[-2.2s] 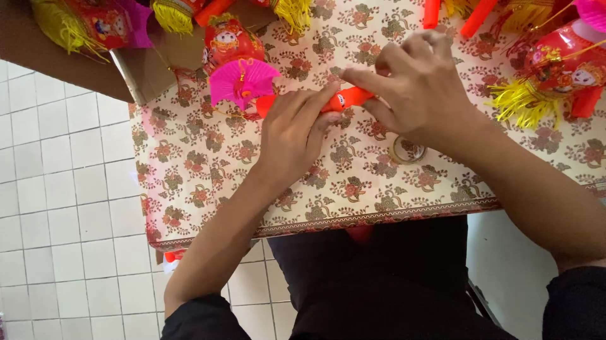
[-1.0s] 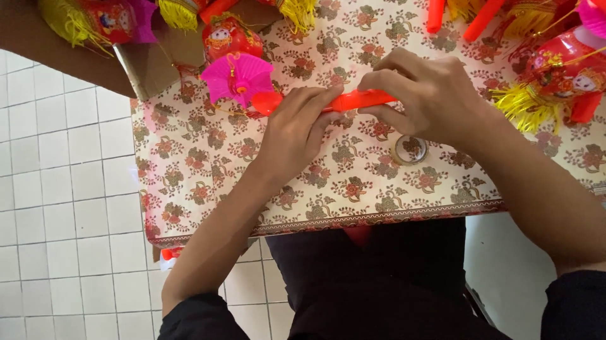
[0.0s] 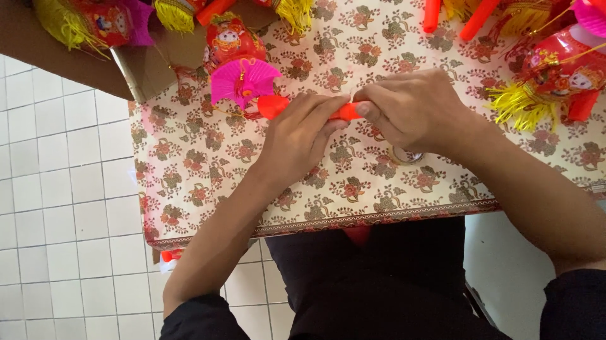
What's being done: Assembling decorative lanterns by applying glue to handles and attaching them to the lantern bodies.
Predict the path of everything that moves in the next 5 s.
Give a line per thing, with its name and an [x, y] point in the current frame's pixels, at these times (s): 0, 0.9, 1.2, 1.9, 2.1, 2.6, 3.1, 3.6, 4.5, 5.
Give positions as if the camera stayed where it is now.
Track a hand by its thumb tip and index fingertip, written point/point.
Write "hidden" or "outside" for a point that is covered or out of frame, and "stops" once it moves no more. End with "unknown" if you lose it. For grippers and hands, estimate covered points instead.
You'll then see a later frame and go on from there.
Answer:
red lantern with pink roof and yellow tassel: [238, 59] [238, 59] [238, 59] [238, 59] [238, 59] [238, 59] [261, 76] [276, 68] [302, 87] [303, 84]
orange-red plastic tube handle: [358, 110] [363, 116] [362, 111] [366, 124] [364, 111] [366, 117] [382, 78] [409, 42] [391, 54] [388, 62]
left hand: [345, 121]/[346, 97] [350, 122]/[354, 101] [345, 118]/[345, 98] [354, 129]/[356, 110] [342, 117]/[343, 106] [346, 131]/[344, 108] [219, 70]/[235, 39] [300, 107]/[253, 37] [281, 92]/[270, 75] [281, 92]/[285, 77]
right hand: [359, 106]/[360, 106] [363, 99]/[386, 113] [348, 117]/[363, 100] [359, 113]/[345, 115] [355, 131]/[367, 97] [361, 114]/[364, 114] [399, 67]/[379, 81] [384, 60]/[407, 34] [399, 67]/[382, 83] [389, 70]/[376, 84]

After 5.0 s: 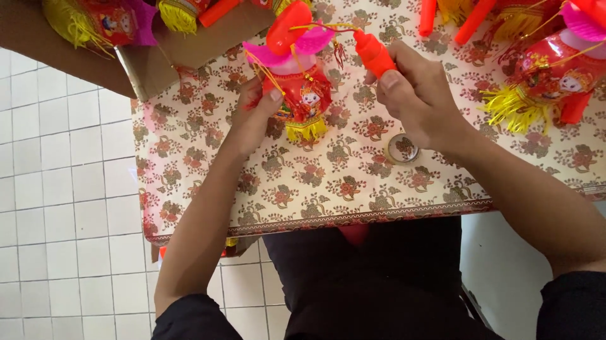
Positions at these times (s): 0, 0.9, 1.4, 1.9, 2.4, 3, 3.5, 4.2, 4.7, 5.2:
red lantern with pink roof and yellow tassel: [298, 83] [246, 75] [231, 84] stops
orange-red plastic tube handle: [381, 62] [390, 64] [381, 73] [354, 109] [346, 112] [346, 104] [357, 101] [359, 99] [357, 105] [350, 108]
left hand: [279, 91]/[283, 78] [262, 102]/[229, 31] [219, 80]/[201, 16] [351, 119]/[336, 95] [344, 121]/[329, 104] [338, 113]/[327, 95] [336, 113]/[328, 92] [335, 110]/[330, 92] [341, 116]/[331, 97] [341, 121]/[328, 103]
right hand: [381, 71]/[369, 84] [379, 72]/[379, 56] [372, 73]/[376, 65] [360, 96]/[373, 107] [341, 119]/[347, 107] [356, 98]/[360, 101] [353, 105]/[359, 87] [354, 112]/[354, 77] [350, 106]/[355, 95] [337, 109]/[345, 99]

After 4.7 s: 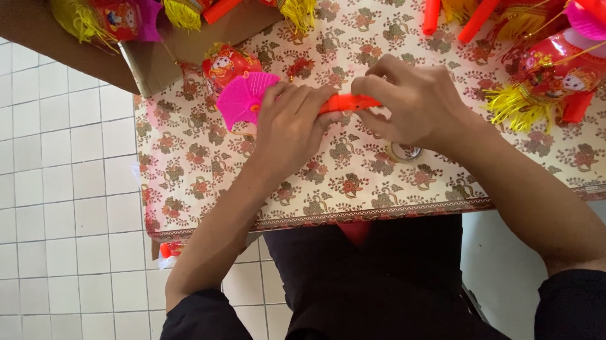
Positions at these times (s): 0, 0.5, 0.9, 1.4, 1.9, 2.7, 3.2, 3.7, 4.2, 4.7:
orange-red plastic tube handle: [360, 102] [353, 105] [352, 105] [348, 105] [363, 92] [341, 105] [345, 99] [344, 105] [332, 102] [348, 72]
blue and silver AA battery: hidden hidden hidden hidden [361, 84] [393, 98] [395, 134] stops
left hand: [344, 112]/[334, 94] [345, 117]/[331, 99] [345, 117]/[335, 96] [343, 115]/[331, 97] [317, 106]/[327, 83] [346, 113]/[329, 111] [352, 118]/[325, 117] [346, 116]/[323, 105] [336, 118]/[297, 88] [312, 98]/[308, 75]
right hand: [353, 103]/[358, 92] [340, 105]/[348, 96] [345, 114]/[343, 100] [338, 113]/[341, 98] [355, 100]/[355, 74] [409, 83]/[403, 80] [387, 155]/[398, 141] [366, 78]/[347, 93] [362, 81]/[344, 103] [467, 6]/[432, 25]

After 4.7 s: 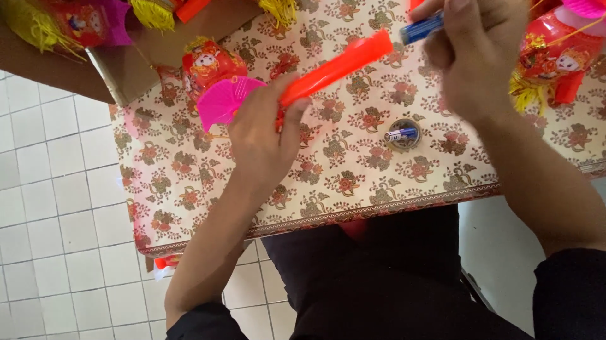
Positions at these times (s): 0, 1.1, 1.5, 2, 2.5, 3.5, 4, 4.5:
orange-red plastic tube handle: [338, 68] [373, 97] [360, 111] [359, 96] [352, 102] [355, 104] [352, 99] [353, 93]
blue and silver AA battery: [422, 28] [401, 143] stops
left hand: [302, 99]/[295, 74] [346, 131]/[336, 108] [328, 115]/[329, 118] [329, 117]/[323, 90] [326, 112]/[325, 92] [333, 116]/[330, 96] [336, 115]/[330, 95] [331, 112]/[324, 92]
right hand: outside/[423, 13] [382, 112]/[354, 93] [367, 108]/[347, 109] [344, 111]/[346, 86] [339, 116]/[353, 93] [345, 117]/[350, 91] [349, 103]/[346, 85] [338, 103]/[340, 84]

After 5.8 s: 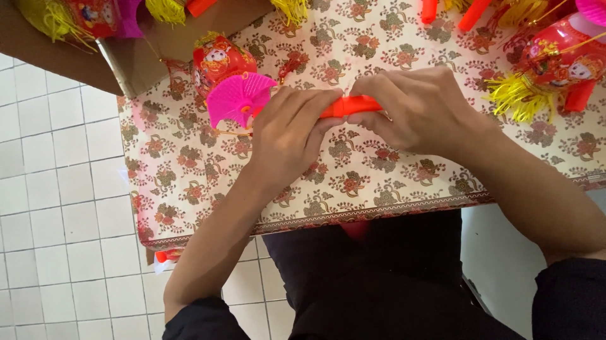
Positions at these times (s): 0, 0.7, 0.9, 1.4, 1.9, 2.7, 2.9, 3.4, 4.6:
red lantern with pink roof and yellow tassel: [229, 77] [250, 88] [256, 88] [276, 78] [317, 87] [311, 82] [304, 79] [299, 68] [292, 66]
orange-red plastic tube handle: [360, 104] [378, 99] [386, 76] [390, 40] [376, 71] [342, 68] stops
left hand: [342, 113]/[337, 94] [213, 104]/[236, 46] [262, 129]/[240, 39] [285, 82]/[277, 60] [313, 93]/[313, 72] [304, 101]/[299, 68] [300, 78]/[276, 59] [291, 85]/[272, 58] [312, 90]/[267, 47]
right hand: [348, 116]/[357, 97] [380, 92]/[388, 107] [384, 73]/[369, 70] [378, 45]/[386, 11] [364, 71]/[358, 44] [361, 85]/[372, 99] [353, 96]/[357, 92] [358, 81]/[362, 107] [353, 113]/[350, 124]

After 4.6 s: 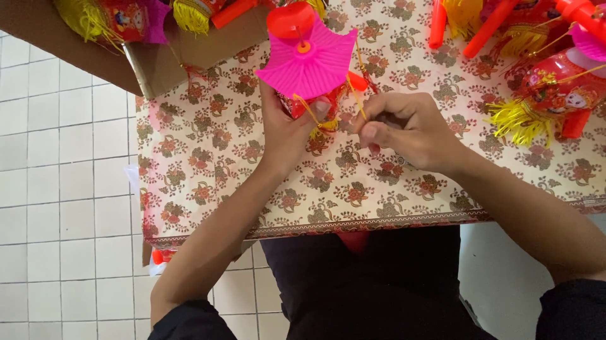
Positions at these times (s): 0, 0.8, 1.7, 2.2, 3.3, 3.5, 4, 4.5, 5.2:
red lantern with pink roof and yellow tassel: [308, 80] [304, 99] [309, 115] [307, 106] [325, 83] [332, 79] [313, 72] [339, 83] [379, 67]
orange-red plastic tube handle: [356, 81] [356, 81] [356, 81] [356, 81] [269, 105] [274, 113] [257, 105] stops
left hand: [326, 104]/[286, 62] [273, 108]/[289, 100] [267, 98]/[290, 91] [264, 97]/[290, 87] [341, 112]/[307, 64] [334, 111]/[308, 74] [309, 99]/[277, 60] [332, 119]/[316, 67] [304, 95]/[321, 86]
right hand: [364, 127]/[360, 138] [389, 107]/[391, 121] [370, 117]/[368, 117] [388, 106]/[371, 112] [329, 177]/[353, 131] [322, 160]/[352, 137] [360, 120]/[357, 115] [350, 131]/[386, 68] [409, 73]/[404, 35]

